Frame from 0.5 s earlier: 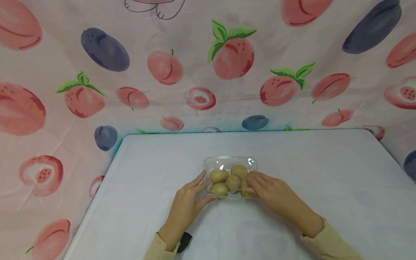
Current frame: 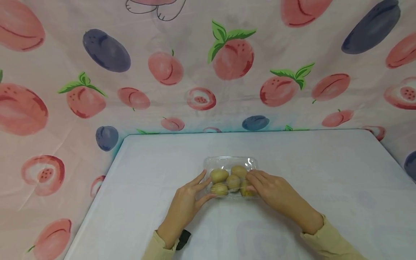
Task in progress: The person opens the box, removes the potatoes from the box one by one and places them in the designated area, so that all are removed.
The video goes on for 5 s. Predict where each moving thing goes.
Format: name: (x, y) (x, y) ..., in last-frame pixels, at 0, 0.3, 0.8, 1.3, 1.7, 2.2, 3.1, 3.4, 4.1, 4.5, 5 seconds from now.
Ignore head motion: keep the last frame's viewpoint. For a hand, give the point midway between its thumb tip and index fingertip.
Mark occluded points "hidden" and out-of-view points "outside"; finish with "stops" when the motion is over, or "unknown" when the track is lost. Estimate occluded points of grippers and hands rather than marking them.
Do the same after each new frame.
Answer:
left hand: (214, 187) (215, 187) (212, 187) (209, 185) (210, 184) (210, 181) (208, 168) (207, 163) (206, 155) (205, 152) (203, 154)
right hand: (248, 183) (248, 182) (247, 182) (246, 182) (248, 180) (249, 177) (256, 169) (256, 163) (259, 154) (258, 151) (257, 150)

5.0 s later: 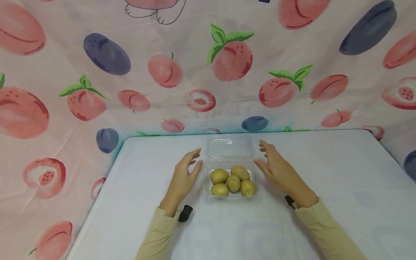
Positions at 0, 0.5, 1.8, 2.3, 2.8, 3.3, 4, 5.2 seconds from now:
left hand: (203, 155) (204, 158) (206, 173) stops
right hand: (257, 151) (254, 155) (242, 168) (239, 170) stops

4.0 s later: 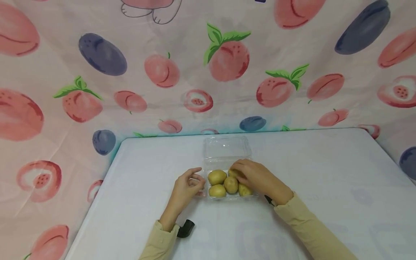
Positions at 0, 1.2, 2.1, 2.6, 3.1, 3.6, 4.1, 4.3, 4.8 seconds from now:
oval yellow potato: (235, 173) (236, 172) (247, 164) (257, 159) (264, 157) (271, 158) (273, 158) stops
right hand: (234, 174) (236, 173) (246, 166) (256, 160) (262, 160) (268, 159) (271, 159) stops

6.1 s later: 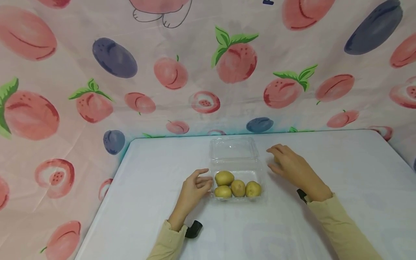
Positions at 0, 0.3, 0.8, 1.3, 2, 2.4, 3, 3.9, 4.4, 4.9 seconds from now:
round yellow potato: (238, 188) (238, 188) (238, 188) (238, 188) (238, 188) (238, 188) (237, 187) (241, 183) (250, 174) (257, 170)
right hand: (269, 158) (266, 161) (256, 167) (246, 175) (238, 184) (236, 188) (234, 188) (239, 183) (248, 177) (256, 173)

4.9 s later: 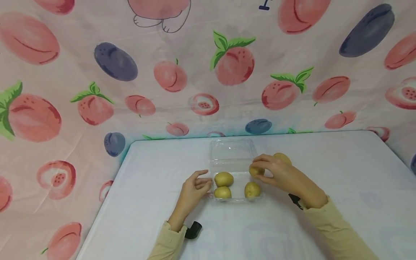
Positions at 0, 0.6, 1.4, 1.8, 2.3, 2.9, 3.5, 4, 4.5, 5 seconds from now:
round yellow potato: (256, 170) (262, 169) (270, 168) (276, 169) (279, 171) (280, 171) (279, 172) (279, 172) (279, 172) hidden
right hand: (254, 174) (260, 171) (268, 171) (273, 173) (277, 174) (278, 173) (277, 172) (273, 170) (266, 171) (259, 174)

